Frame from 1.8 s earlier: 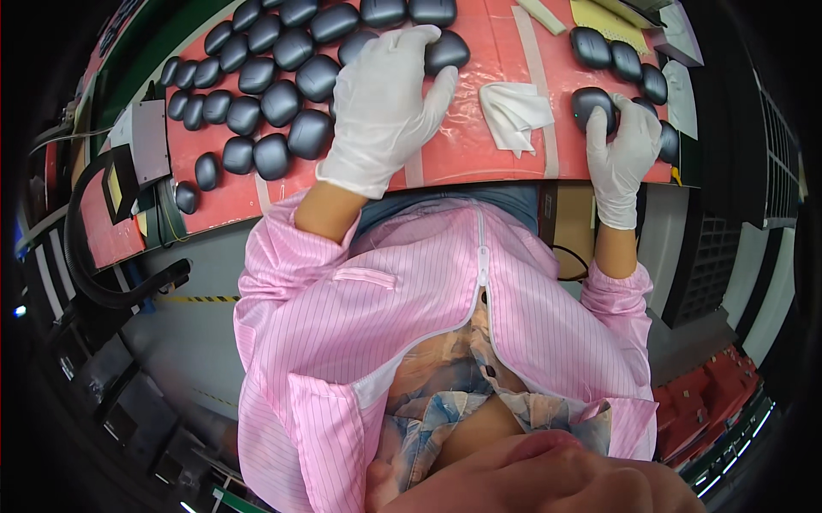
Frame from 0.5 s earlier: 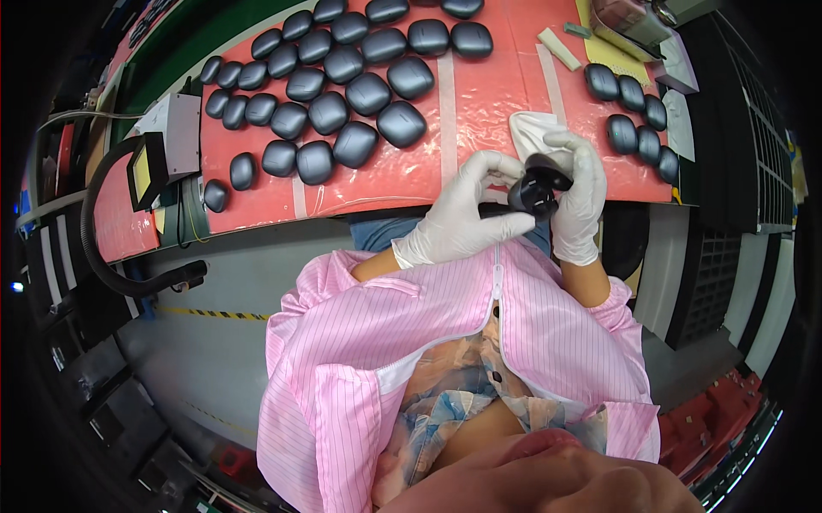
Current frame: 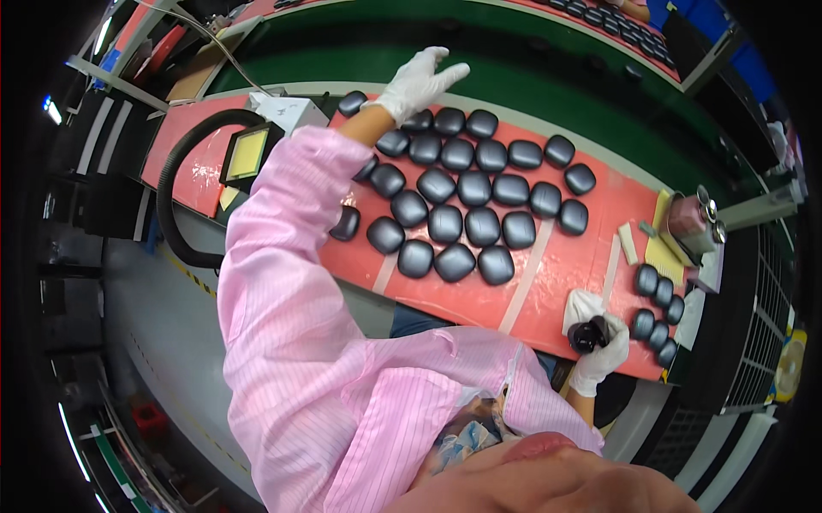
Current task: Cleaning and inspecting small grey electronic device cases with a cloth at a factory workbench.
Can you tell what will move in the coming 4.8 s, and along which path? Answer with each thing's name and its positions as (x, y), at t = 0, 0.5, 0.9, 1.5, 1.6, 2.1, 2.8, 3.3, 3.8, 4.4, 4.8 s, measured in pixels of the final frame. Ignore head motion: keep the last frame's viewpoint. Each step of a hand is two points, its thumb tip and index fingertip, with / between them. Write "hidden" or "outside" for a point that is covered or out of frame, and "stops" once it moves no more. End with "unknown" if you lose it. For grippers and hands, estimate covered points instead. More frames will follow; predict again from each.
grey earbud case: (588, 335) (581, 342) (577, 339) (580, 338) (579, 337) (576, 331) (472, 340) (266, 271) (319, 300) (516, 280) (513, 300)
grey earbud case: hidden (531, 51) (559, 54) (593, 196) (555, 264) (520, 275) (460, 293) stops
grey earbud case: hidden (589, 67) (576, 58) (614, 168) (590, 235) (556, 238) stops
white cleaning cloth: (582, 308) (582, 308) (582, 308) (582, 308) (582, 308) (582, 308) (582, 308) (577, 302) (705, 243) (643, 247) (559, 308)
left hand: (459, 70)/(440, 52) (473, 28)/(445, 11) (564, 68)/(558, 45) (580, 197)/(606, 184) (540, 263)/(575, 249) (516, 308)/(547, 283) (468, 326)/(507, 327) (249, 269)/(263, 260) (292, 278)/(342, 282) (489, 233)/(544, 255) (496, 251)/(550, 283)
right hand: (622, 330)/(603, 316) (612, 339)/(595, 332) (608, 337)/(592, 332) (609, 336)/(594, 327) (609, 336)/(594, 326) (610, 326)/(593, 315) (606, 302)/(610, 284) (577, 309)/(575, 292) (720, 232)/(722, 221) (638, 265)/(634, 245) (558, 319)/(555, 304)

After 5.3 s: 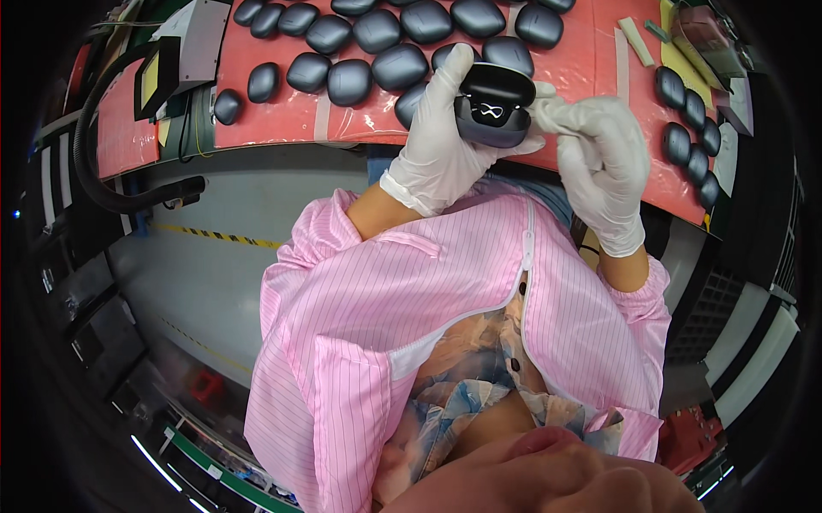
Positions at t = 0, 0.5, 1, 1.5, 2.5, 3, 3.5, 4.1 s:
grey earbud case: (495, 105) (506, 127) (509, 134) (510, 139) (488, 129) (497, 140) (494, 129) (488, 115)
white cleaning cloth: (552, 114) (527, 140) (541, 141) (549, 146) (541, 137) (533, 142) (535, 162) (506, 125)
left hand: (456, 46)/(532, 82) (472, 66)/(529, 104) (481, 76)/(540, 115) (491, 82)/(532, 121) (445, 64)/(532, 106) (469, 75)/(534, 119) (479, 117)/(518, 85) (457, 91)/(516, 78)
right hand: (556, 130)/(543, 113) (544, 151)/(528, 145) (551, 158)/(535, 136) (559, 156)/(547, 137) (549, 151)/(535, 139) (546, 155)/(530, 139) (541, 155)/(521, 147) (515, 148)/(502, 122)

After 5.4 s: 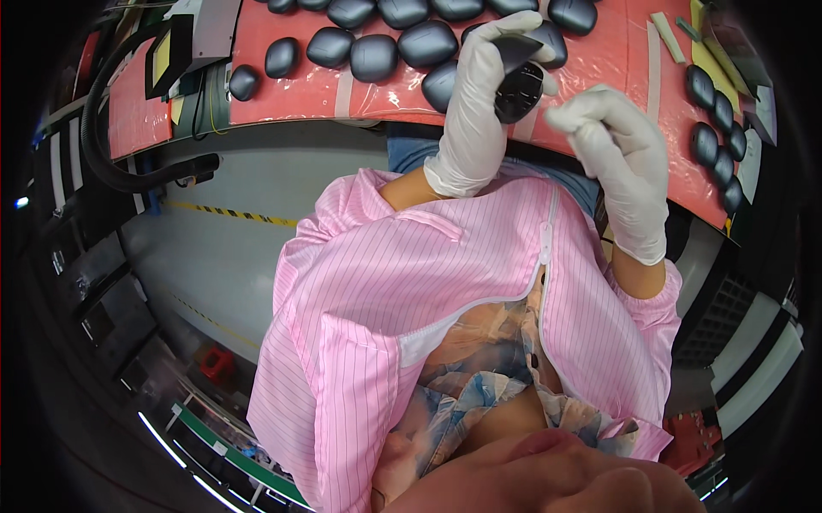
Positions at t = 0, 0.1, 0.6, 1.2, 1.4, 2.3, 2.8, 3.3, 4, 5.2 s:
grey earbud case: (516, 80) (517, 80) (531, 99) (544, 104) (550, 110) (550, 121) (538, 109) (540, 104) (544, 109) (533, 111)
white cleaning cloth: (564, 118) (566, 85) (619, 88) (543, 125) (544, 128) (580, 112) (631, 109) (631, 109) (631, 109) (593, 150)
cream stick tool: (667, 37) (667, 37) (667, 37) (667, 37) (667, 37) (667, 37) (609, 68) (539, 112) (551, 130) (631, 42)
left hand: (483, 45)/(528, 26) (471, 36)/(537, 32) (485, 33)/(567, 78) (493, 45)/(563, 92) (504, 61)/(574, 106) (521, 60)/(570, 107) (504, 50)/(572, 100) (487, 47)/(562, 96) (501, 58)/(574, 98) (473, 51)/(571, 100)
right hand: (577, 128)/(556, 121) (563, 123)/(545, 100) (614, 104)/(611, 82) (555, 140)/(541, 128) (557, 146)/(547, 137) (599, 120)/(593, 109) (662, 20)/(673, 27) (551, 124)/(553, 104) (542, 135)/(546, 123) (613, 160)/(596, 136)

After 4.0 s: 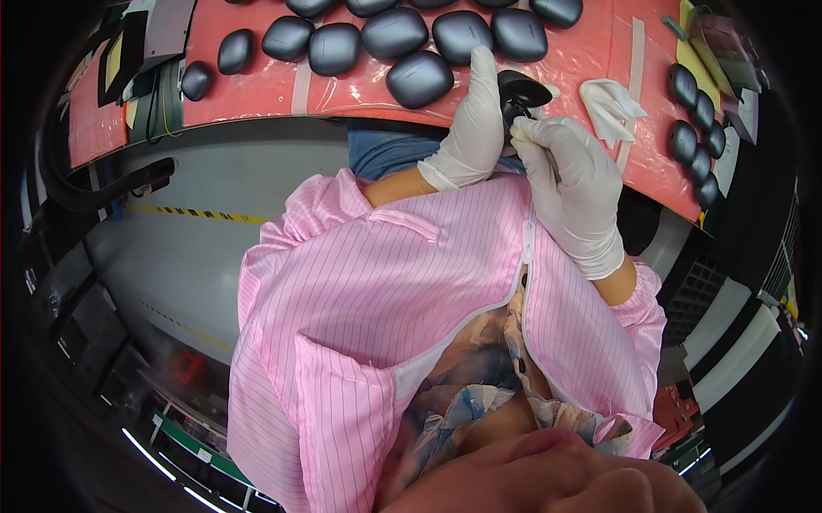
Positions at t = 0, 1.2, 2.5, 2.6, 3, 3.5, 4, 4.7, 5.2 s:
grey earbud case: (520, 104) (510, 107) (332, 109) (352, 106) (432, 98) (480, 97) (493, 111) (512, 121) (519, 107)
white cleaning cloth: (611, 109) (572, 149) (384, 113) (377, 126) (563, 59) (554, 80) (570, 91) (520, 104) (606, 102)
cream stick tool: (529, 128) (615, 38) stops
left hand: (478, 49)/(551, 93) (449, 42)/(550, 95) (261, 74)/(371, 52) (276, 66)/(385, 51) (382, 30)/(498, 63) (444, 34)/(518, 80) (455, 51)/(526, 103) (485, 57)/(534, 105) (515, 86)/(553, 81)
right hand: (519, 134)/(525, 122) (592, 159)/(577, 135) (426, 122)/(391, 110) (429, 119)/(395, 106) (557, 87)/(550, 57) (574, 104)/(566, 84) (588, 110)/(577, 95) (537, 122)/(529, 103) (591, 119)/(587, 97)

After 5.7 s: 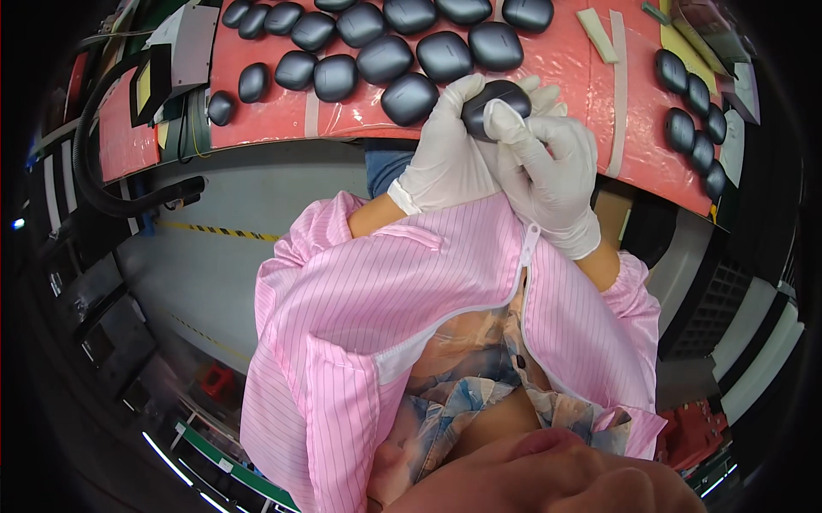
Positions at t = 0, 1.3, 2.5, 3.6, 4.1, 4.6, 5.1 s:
grey earbud case: (496, 109) (500, 129) (513, 116) (645, 101) (654, 103) stops
grey earbud case: hidden hidden hidden outside (555, 47) (559, 135) (317, 184)
white cleaning cloth: (505, 122) (592, 95) (576, 97) (578, 88) (578, 88) (578, 88) (552, 82)
left hand: (477, 74)/(531, 79) (490, 82)/(547, 106) (520, 149)/(510, 38) outside (564, 89)/(555, 29) (559, 184)/(545, 97) (293, 169)/(351, 162)
right hand: (540, 125)/(534, 93) (521, 163)/(513, 86) (578, 110)/(580, 87) (649, 104)/(652, 82) (591, 45)/(571, 13) (610, 115)/(581, 83) (553, 91)/(550, 73)

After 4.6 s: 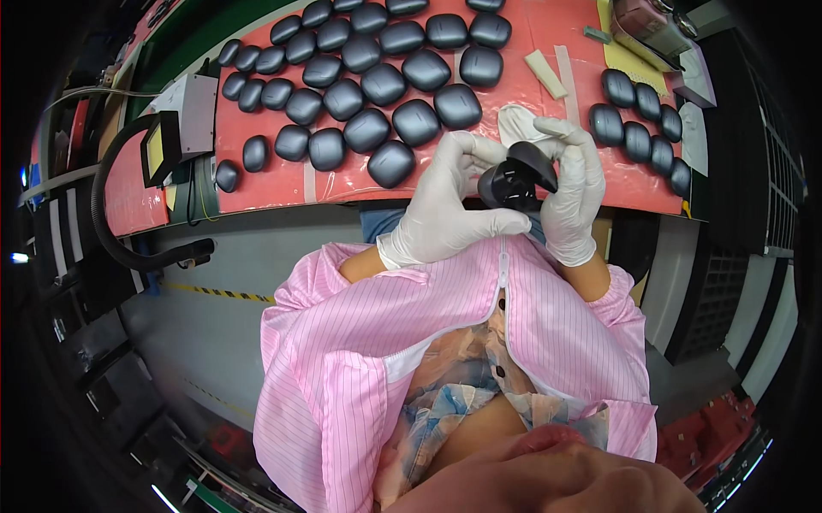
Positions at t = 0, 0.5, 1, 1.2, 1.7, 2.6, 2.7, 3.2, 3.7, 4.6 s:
grey earbud case: (516, 177) (318, 243) (252, 236) (272, 218) (378, 170) (401, 174) (394, 181) (399, 171) (391, 165) (396, 163)
white cleaning cloth: (520, 124) (512, 128) (530, 128) (481, 118) (418, 152) (439, 183) (442, 181) (455, 148) (472, 144) (426, 186)
left hand: (520, 219)/(501, 146) (296, 230)/(346, 222) (229, 241)/(247, 216) (229, 221)/(275, 181) (330, 135)/(403, 129) (398, 177)/(423, 137) (391, 186)/(418, 136) (351, 147)/(429, 126) (344, 159)/(421, 119) (368, 175)/(418, 117)
right hand: (556, 150)/(532, 126) (515, 136)/(510, 120) (533, 139)/(520, 121) (494, 132)/(476, 114) (435, 165)/(402, 157) (446, 187)/(422, 178) (445, 189)/(427, 185) (462, 166)/(442, 146) (473, 164)/(461, 147) (443, 198)/(417, 182)

